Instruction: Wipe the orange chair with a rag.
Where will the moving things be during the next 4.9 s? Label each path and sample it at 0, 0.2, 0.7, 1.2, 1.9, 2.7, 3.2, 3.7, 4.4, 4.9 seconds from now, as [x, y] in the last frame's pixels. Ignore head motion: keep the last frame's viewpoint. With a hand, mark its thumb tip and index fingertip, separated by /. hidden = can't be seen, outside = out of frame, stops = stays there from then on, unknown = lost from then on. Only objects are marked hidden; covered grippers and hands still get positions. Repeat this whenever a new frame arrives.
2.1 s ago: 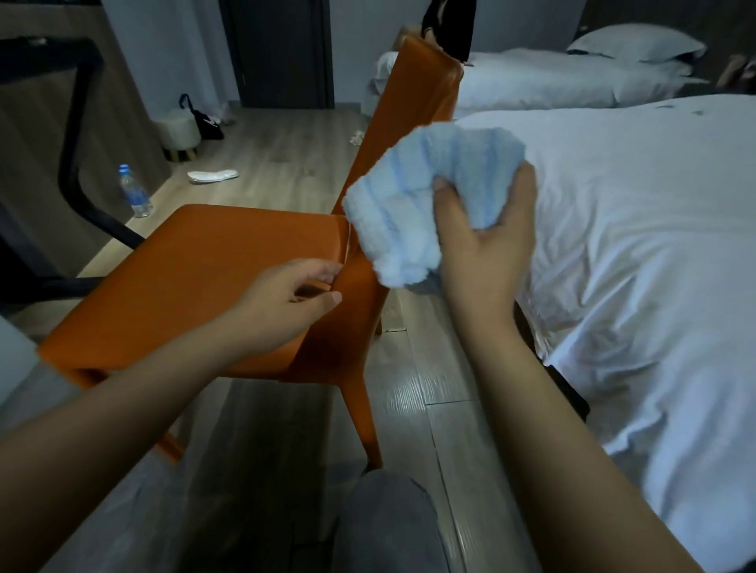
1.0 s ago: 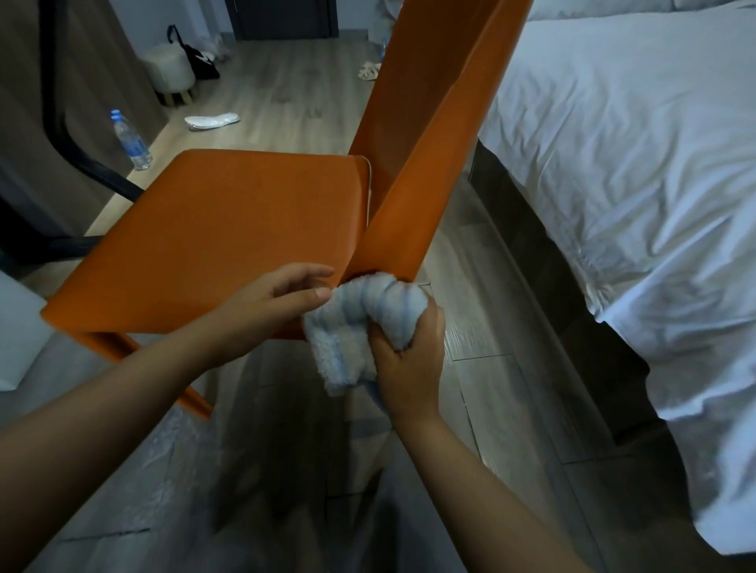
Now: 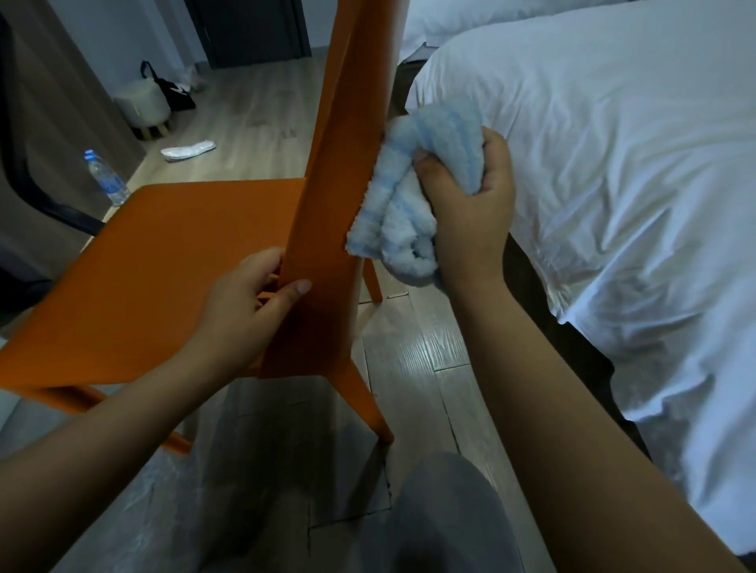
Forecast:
light blue striped rag: [412, 187] [424, 149] [401, 143] [359, 320] [372, 342] [589, 8] outside [429, 30] [380, 219] [425, 100]
left hand: [308, 275]/[313, 257] [313, 275]/[314, 261] [310, 272]/[320, 259] [308, 274]/[317, 257] [303, 273]/[310, 268] outside outside outside [382, 7]/[371, 52] outside/[370, 31]
right hand: [429, 153]/[445, 149] [442, 108]/[447, 117] [408, 71]/[398, 83] [358, 274]/[350, 296] [389, 305]/[381, 320] outside outside [433, 2]/[407, 40] [377, 200]/[365, 203] [428, 80]/[432, 84]

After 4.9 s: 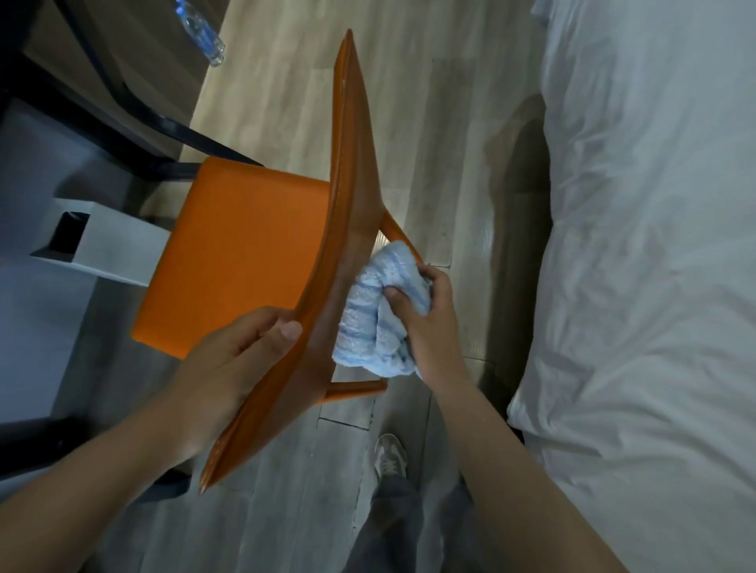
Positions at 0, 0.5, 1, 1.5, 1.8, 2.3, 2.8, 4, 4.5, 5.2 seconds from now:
light blue striped rag: [378, 311] [363, 276] [363, 307] [383, 298] [391, 243] [381, 214] [376, 274] [390, 131] [387, 136] [386, 256]
left hand: [289, 319]/[302, 304] [319, 265]/[335, 238] [316, 281]/[334, 252] [324, 283]/[343, 254] [332, 241]/[337, 235] [332, 183]/[335, 133] [337, 194]/[346, 144] [344, 146]/[338, 117] [347, 98]/[341, 77] [349, 106]/[346, 78]
right hand: [391, 283]/[409, 264] [368, 248]/[383, 225] [366, 283]/[367, 277] [394, 271]/[387, 268] [399, 216]/[411, 188] [383, 187]/[383, 177] [382, 246]/[377, 251] [400, 99]/[393, 90] [391, 110]/[383, 103] [390, 229]/[381, 234]

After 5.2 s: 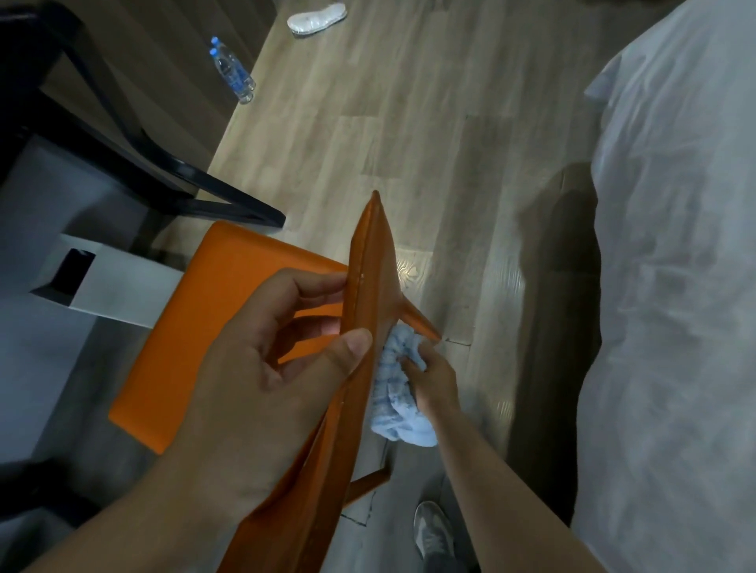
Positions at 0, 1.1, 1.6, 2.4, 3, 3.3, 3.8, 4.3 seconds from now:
light blue striped rag: [400, 385] [412, 259] [413, 297] [425, 324] [416, 221] [390, 223] [376, 250] [336, 246]
left hand: [364, 342]/[363, 287] [390, 214]/[387, 201] [396, 218]/[390, 198] [399, 230]/[389, 211] [392, 225]/[387, 194] [329, 177]/[352, 185] [328, 251]/[326, 266] [317, 292]/[311, 285]
right hand: [408, 350]/[396, 356] [403, 223]/[397, 242] [414, 265]/[402, 284] [437, 293]/[428, 306] [405, 181]/[403, 195] [370, 202]/[366, 197] [359, 236]/[358, 235] [317, 247]/[319, 259]

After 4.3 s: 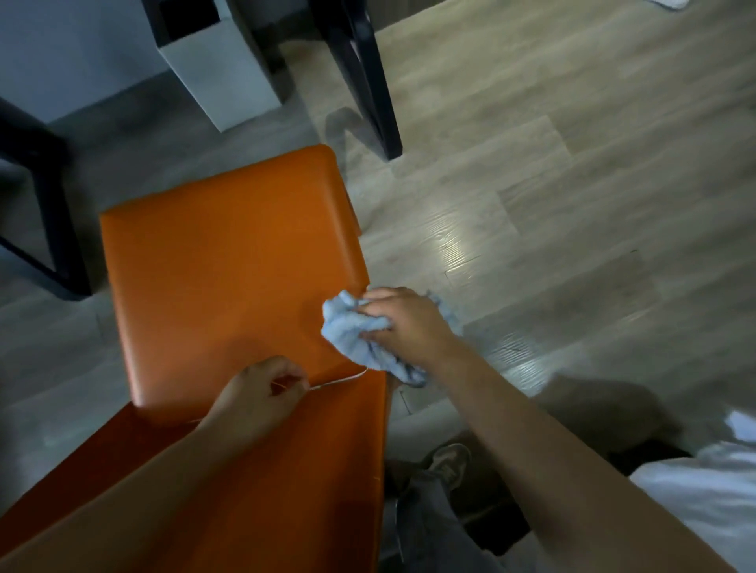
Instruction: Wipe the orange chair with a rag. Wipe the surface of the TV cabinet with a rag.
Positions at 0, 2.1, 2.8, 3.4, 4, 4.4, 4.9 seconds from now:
light blue striped rag: [376, 336] [334, 192] [323, 159] [313, 155] [267, 164] [386, 132] outside
right hand: [360, 326]/[354, 323] [321, 187]/[315, 175] [295, 139]/[310, 129] [286, 142]/[302, 127] [246, 161]/[239, 144] [366, 111]/[369, 102] outside

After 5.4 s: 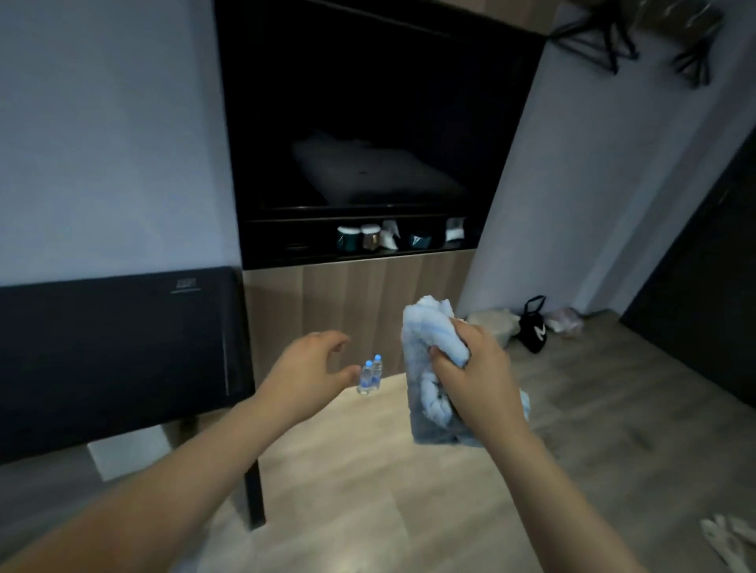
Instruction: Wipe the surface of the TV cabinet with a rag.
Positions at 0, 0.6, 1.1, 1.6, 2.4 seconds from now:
light blue striped rag: [439, 372] [440, 237] [326, 211] [293, 239] [288, 243]
left hand: [361, 366]/[349, 336] [399, 236]/[390, 219] [289, 209]/[279, 199] [259, 243]/[248, 242] [267, 255]/[260, 260]
right hand: [443, 341]/[431, 340] [442, 225]/[437, 212] [325, 205]/[318, 200] [290, 236]/[280, 234] [285, 237]/[288, 237]

